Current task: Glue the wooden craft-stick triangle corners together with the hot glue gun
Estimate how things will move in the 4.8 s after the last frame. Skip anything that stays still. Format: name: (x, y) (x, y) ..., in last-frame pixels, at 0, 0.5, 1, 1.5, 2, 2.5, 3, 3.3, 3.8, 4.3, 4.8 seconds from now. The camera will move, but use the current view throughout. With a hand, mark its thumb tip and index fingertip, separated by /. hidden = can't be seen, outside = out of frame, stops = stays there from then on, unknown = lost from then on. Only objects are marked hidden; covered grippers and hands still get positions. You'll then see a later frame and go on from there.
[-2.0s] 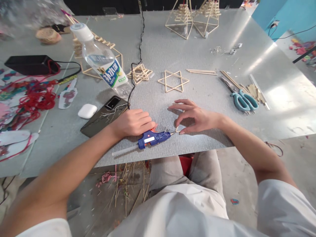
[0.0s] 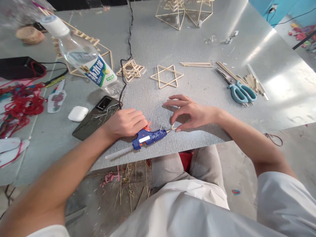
blue hot glue gun: (145, 137) (145, 137) (144, 136) (139, 133) (137, 100) (148, 105) (152, 111) stops
left hand: (150, 121)/(139, 128) (150, 121)/(140, 128) (149, 121)/(138, 127) (144, 118)/(136, 123) (135, 105)/(131, 94) (138, 106)/(140, 96) (164, 134)/(161, 128) (168, 130)/(165, 126) (167, 127)/(166, 127) stops

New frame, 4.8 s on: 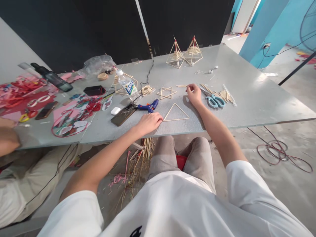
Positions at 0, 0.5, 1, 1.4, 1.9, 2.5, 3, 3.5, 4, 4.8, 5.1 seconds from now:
left hand: (160, 120)/(162, 122) (159, 125)/(161, 119) (161, 122)/(161, 122) (161, 121)/(162, 122) (161, 120)/(161, 121) (161, 116)/(162, 117) (150, 111)/(153, 112) (151, 121)/(154, 121) (158, 125)/(161, 121) (153, 122)/(158, 117) (150, 116)/(155, 113)
right hand: (188, 87)/(187, 88) (188, 87)/(187, 88) (188, 87)/(187, 88) (187, 87)/(187, 88) (188, 87)/(187, 88) (188, 88)/(187, 88) (187, 88)/(186, 89) (166, 107)/(164, 108) (165, 117)/(166, 119) (166, 110)/(165, 112) (159, 108)/(157, 110)

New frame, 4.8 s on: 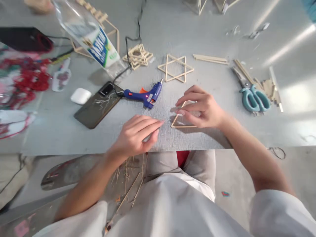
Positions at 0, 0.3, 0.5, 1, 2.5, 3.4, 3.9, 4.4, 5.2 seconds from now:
left hand: (156, 129)/(165, 124) (153, 133)/(163, 127) (156, 192)/(174, 162) unknown
right hand: (180, 114)/(177, 115) (174, 118)/(166, 118) (177, 185)/(145, 209) unknown

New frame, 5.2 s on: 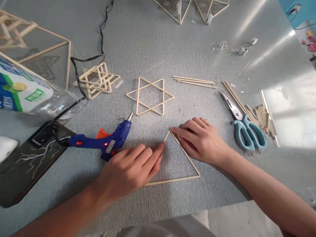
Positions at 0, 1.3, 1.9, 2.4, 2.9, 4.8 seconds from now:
left hand: (160, 155)/(164, 144) (148, 189)/(135, 180) (145, 181)/(130, 173) (145, 195)/(131, 177) unknown

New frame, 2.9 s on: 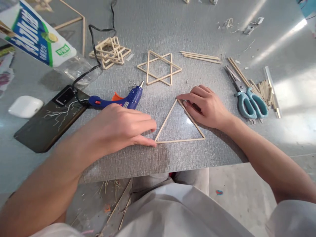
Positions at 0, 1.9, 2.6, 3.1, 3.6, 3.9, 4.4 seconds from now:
wooden stick triangle: (179, 126) (180, 125) (180, 125) (180, 125) (179, 119) (180, 119) (181, 117)
right hand: (185, 103)/(176, 99) (186, 103)/(176, 99) (200, 108)/(190, 102) (235, 111)/(224, 103) (231, 112)/(222, 104) stops

